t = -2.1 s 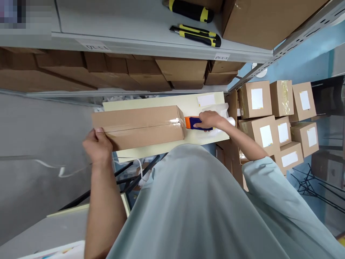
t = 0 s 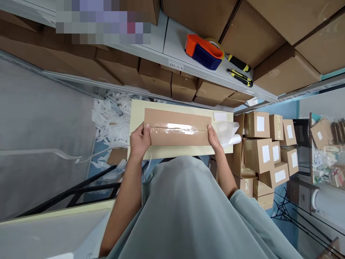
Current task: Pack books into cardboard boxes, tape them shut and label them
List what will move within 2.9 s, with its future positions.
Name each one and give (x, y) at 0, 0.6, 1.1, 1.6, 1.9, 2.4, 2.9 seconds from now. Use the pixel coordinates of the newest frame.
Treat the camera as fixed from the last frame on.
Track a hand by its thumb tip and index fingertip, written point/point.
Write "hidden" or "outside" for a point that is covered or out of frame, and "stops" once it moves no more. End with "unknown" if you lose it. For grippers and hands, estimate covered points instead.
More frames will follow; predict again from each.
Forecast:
long brown cardboard box: (177, 128) (176, 130) (171, 124) (169, 128) (167, 130) stops
orange and blue tape dispenser: (204, 53) (204, 53) (204, 53) (204, 53) (204, 53) (201, 55) (222, 131)
left hand: (148, 125)/(151, 124) (162, 123)/(141, 112) (141, 124)/(134, 117) (150, 147)/(143, 139) (154, 120)/(132, 104) (193, 105)/(189, 91) (213, 148)/(211, 141)
right hand: (209, 124)/(207, 121) (202, 125)/(214, 120) (204, 130)/(205, 121) (192, 150)/(194, 143) (203, 118)/(212, 104) (203, 66)/(204, 55) (218, 146)/(211, 129)

